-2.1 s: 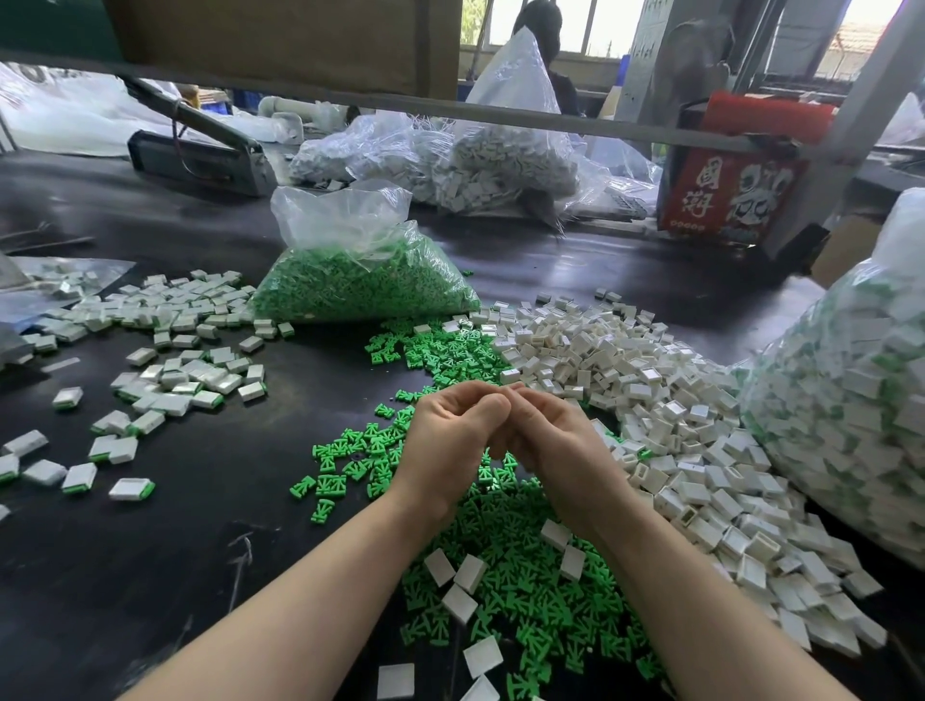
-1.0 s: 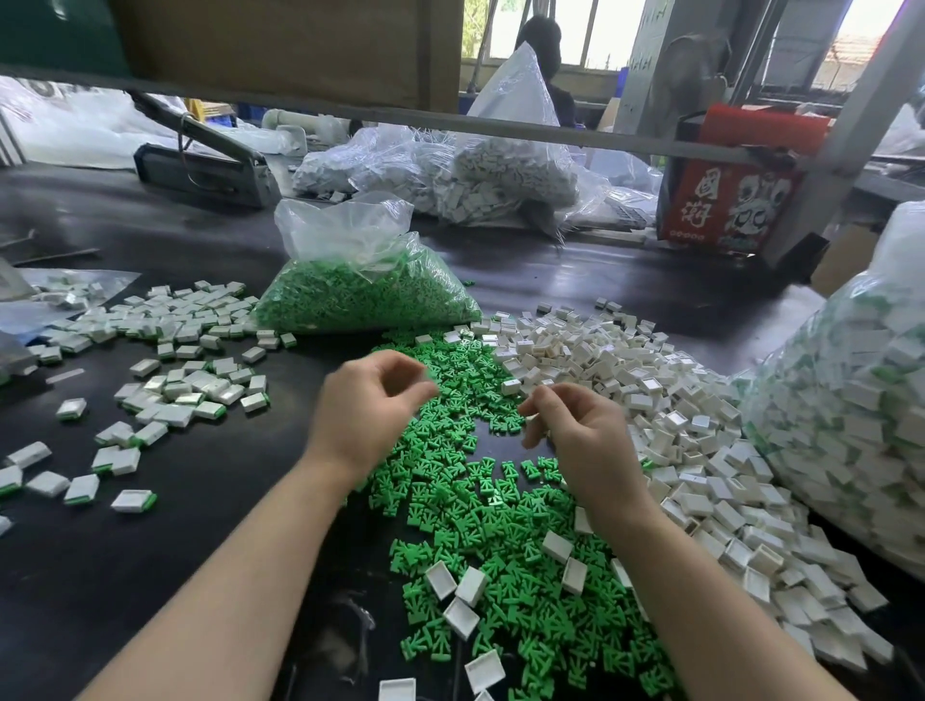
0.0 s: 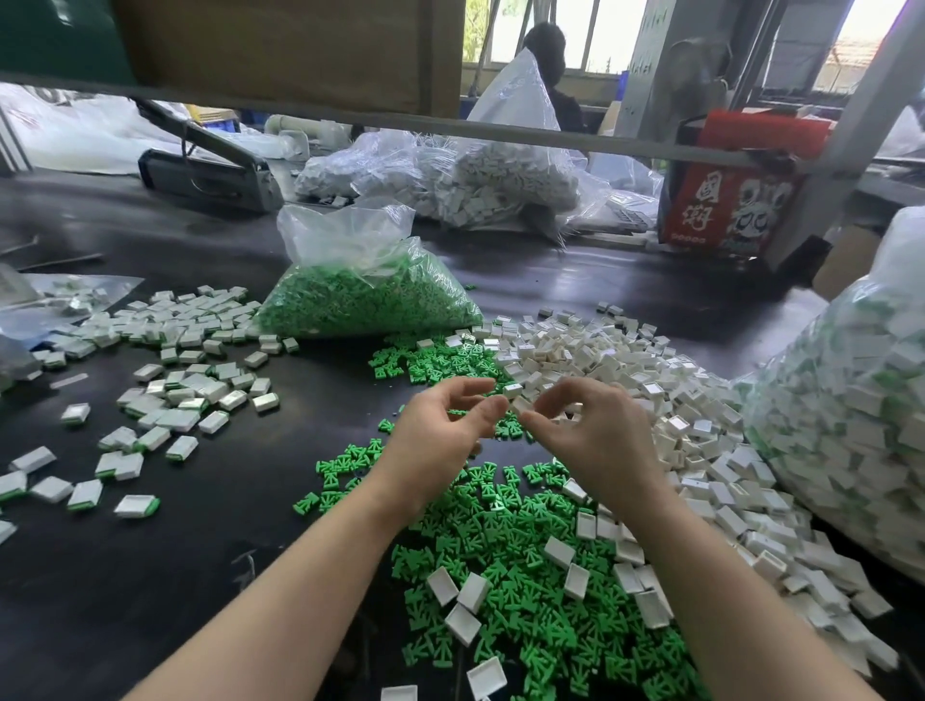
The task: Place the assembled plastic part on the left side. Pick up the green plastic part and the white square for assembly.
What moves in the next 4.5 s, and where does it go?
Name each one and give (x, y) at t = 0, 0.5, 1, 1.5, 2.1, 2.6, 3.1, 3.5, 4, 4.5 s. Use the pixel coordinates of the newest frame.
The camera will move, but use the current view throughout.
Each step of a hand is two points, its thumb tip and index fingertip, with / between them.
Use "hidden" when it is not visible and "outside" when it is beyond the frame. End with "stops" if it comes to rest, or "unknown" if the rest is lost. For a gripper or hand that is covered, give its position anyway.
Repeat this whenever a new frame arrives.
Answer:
white square plastic shell: hidden (489, 406) (484, 391) (475, 380) (493, 389) (502, 409) (495, 404) hidden hidden hidden
small green plastic clip: hidden hidden (523, 378) (513, 377) (505, 388) (511, 409) (504, 402) (503, 403) stops
left hand: (511, 400)/(506, 386) (503, 414)/(483, 397) (501, 401)/(489, 388) (488, 392)/(488, 369) (504, 390)/(503, 375) (506, 410)/(510, 400) (503, 406)/(499, 407) (506, 423)/(492, 452) (512, 434)/(510, 460) (493, 413)/(503, 442)
right hand: (514, 407)/(530, 409) (512, 476)/(518, 465) (524, 392)/(526, 377) (524, 389)/(516, 373) (507, 397)/(509, 390) (506, 416)/(510, 410) (506, 401)/(512, 430) (500, 416)/(509, 438) (502, 429)/(519, 457) (504, 405)/(509, 442)

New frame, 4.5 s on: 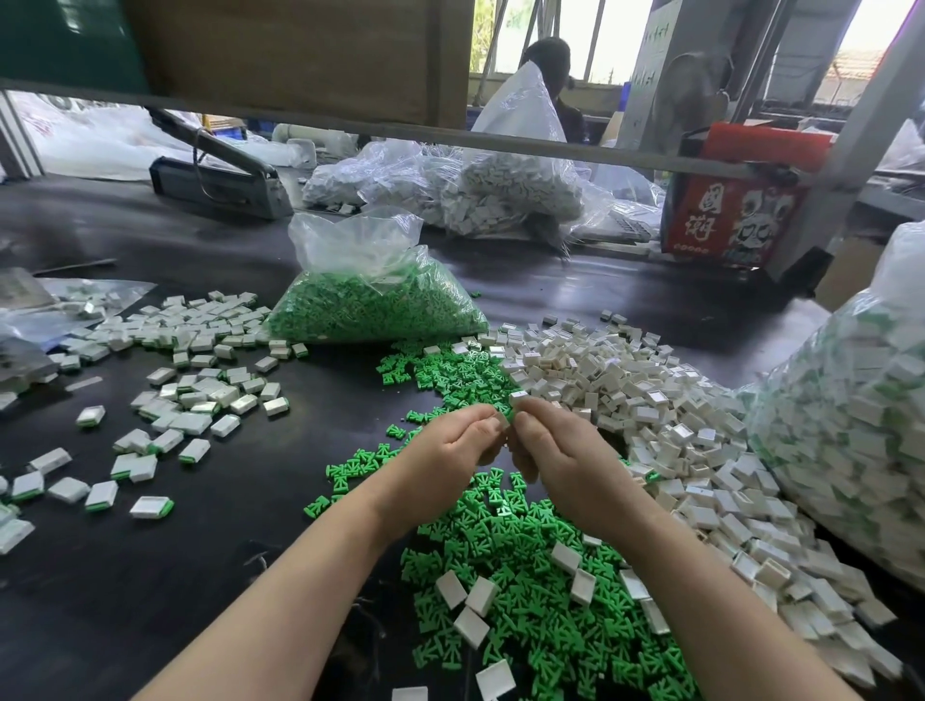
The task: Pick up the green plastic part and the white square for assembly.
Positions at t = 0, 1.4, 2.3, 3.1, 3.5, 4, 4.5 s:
small green plastic clip: (509, 415) (515, 434) hidden (522, 433) hidden hidden hidden
left hand: (502, 420)/(511, 448) (513, 436)/(506, 459) (521, 448)/(531, 467) (519, 435)/(515, 464) (516, 431)/(509, 458) (510, 437)/(508, 466) (519, 439)/(521, 469)
right hand: (512, 412)/(517, 448) (521, 433)/(537, 467) (504, 432)/(515, 487) (522, 408)/(538, 469) (530, 418)/(539, 448) (515, 432)/(524, 458) (514, 426)/(523, 475)

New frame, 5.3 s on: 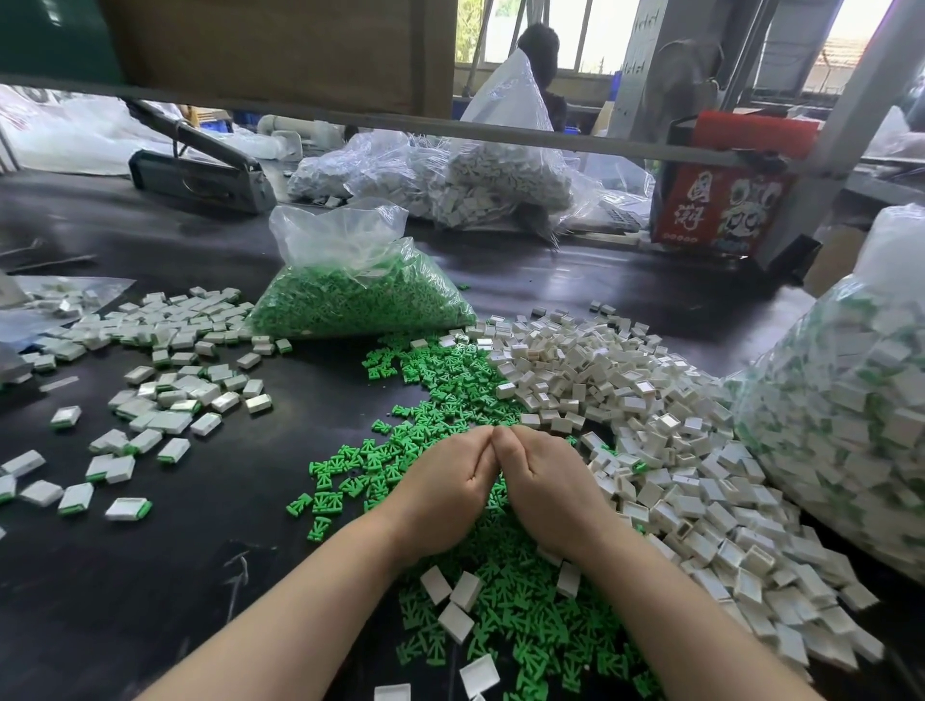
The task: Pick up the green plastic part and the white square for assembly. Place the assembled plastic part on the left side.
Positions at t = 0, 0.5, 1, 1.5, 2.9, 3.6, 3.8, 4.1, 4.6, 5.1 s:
white square plastic shell: hidden hidden hidden hidden hidden (497, 399) (496, 405) (498, 413) (322, 358) hidden
small green plastic clip: hidden hidden hidden (508, 422) hidden (505, 395) (506, 402) (508, 413) (329, 355) hidden
left hand: (509, 437)/(519, 465) (507, 441)/(515, 468) (508, 438)/(507, 467) (503, 428)/(511, 451) (505, 420)/(527, 436) (502, 407)/(527, 397) (499, 410)/(522, 392) (502, 412)/(514, 432) (335, 360)/(328, 352) (315, 358)/(322, 383)
right hand: (495, 422)/(499, 469) (502, 426)/(503, 476) (500, 433)/(506, 475) (506, 457)/(518, 458) (494, 463)/(507, 473) (527, 407)/(526, 409) (512, 405)/(510, 404) (510, 414)/(511, 423) (565, 392)/(563, 398) (556, 419)/(554, 417)

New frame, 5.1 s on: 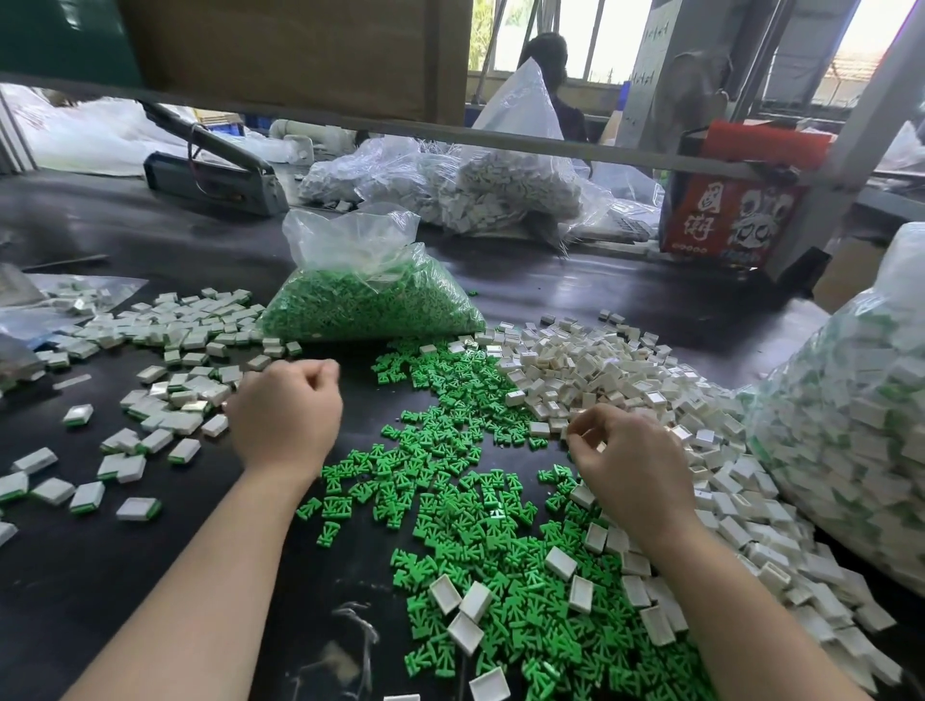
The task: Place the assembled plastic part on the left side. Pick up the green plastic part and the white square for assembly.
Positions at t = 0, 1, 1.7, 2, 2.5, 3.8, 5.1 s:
white square plastic shell: hidden hidden hidden (519, 444) (495, 406) (509, 409) hidden
small green plastic clip: hidden hidden hidden (539, 409) (534, 395) (525, 402) (510, 429)
left hand: (327, 362)/(333, 387) (509, 462)/(519, 436) (531, 468)/(529, 448) (523, 448)/(523, 446) (507, 415)/(497, 409) (515, 415)/(509, 408) (507, 443)/(500, 465)
right hand: (567, 428)/(565, 426) (576, 426)/(580, 431) (549, 412)/(547, 413) (547, 414)/(541, 402) (544, 406)/(539, 394) (530, 412)/(533, 398) (507, 435)/(512, 468)

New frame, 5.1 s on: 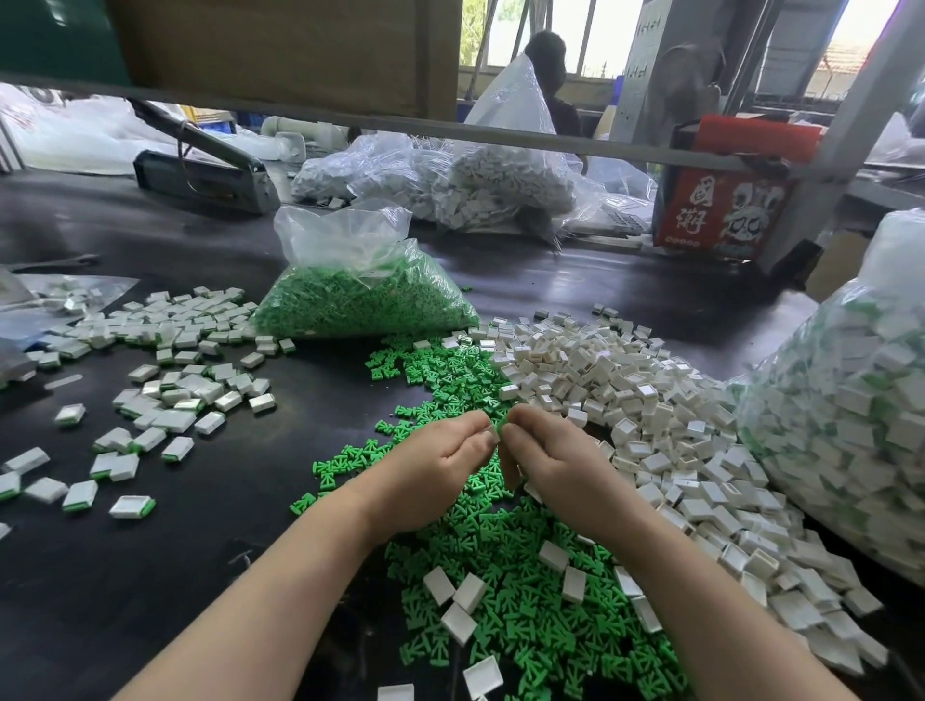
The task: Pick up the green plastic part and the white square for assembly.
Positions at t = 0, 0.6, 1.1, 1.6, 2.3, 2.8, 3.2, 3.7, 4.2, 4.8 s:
small green plastic clip: (502, 422) (514, 426) (515, 429) (513, 432) (509, 427) (509, 434) (514, 430) (520, 425) (528, 419) (528, 423)
left hand: (499, 436)/(492, 458) (514, 435)/(500, 466) (512, 433)/(504, 466) (508, 435)/(505, 465) (507, 429)/(508, 455) (508, 441)/(509, 464) (506, 444)/(501, 465) (513, 417)/(521, 431) (521, 422)/(544, 419) (521, 423)/(545, 433)
right hand: (499, 428)/(504, 460) (512, 430)/(523, 467) (505, 438)/(518, 473) (506, 438)/(516, 478) (499, 440)/(506, 451) (502, 451)/(508, 463) (504, 458)/(512, 470) (538, 380)/(501, 446) (526, 385)/(511, 465) (526, 386)/(507, 444)

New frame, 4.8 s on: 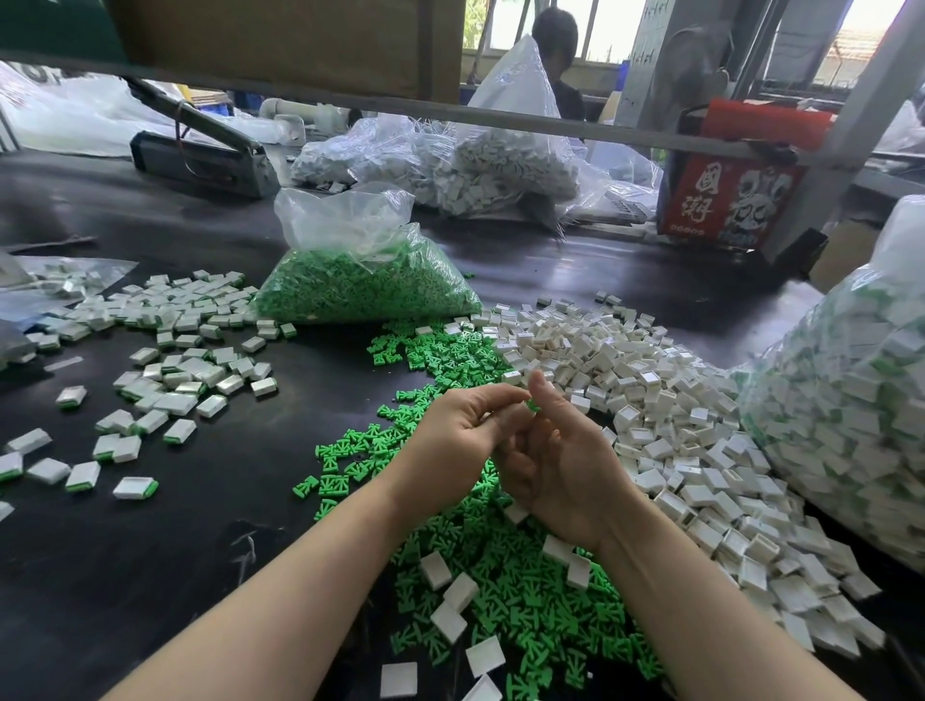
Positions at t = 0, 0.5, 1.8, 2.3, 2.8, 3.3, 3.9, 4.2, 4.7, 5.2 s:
left hand: (525, 408)/(548, 418) (514, 400)/(535, 411) (518, 422)/(523, 444) (514, 426)/(515, 448) (518, 427)/(522, 451) (516, 399)/(536, 387) (506, 415)/(516, 419) (501, 419)/(531, 419) (500, 419)/(539, 414) (500, 417)/(539, 420)
right hand: (530, 371)/(510, 428) (532, 367)/(503, 455) (509, 407)/(500, 452) (512, 409)/(502, 448) (513, 410)/(510, 450) (540, 362)/(485, 437) (506, 388)/(458, 424) (497, 395)/(458, 424) stops

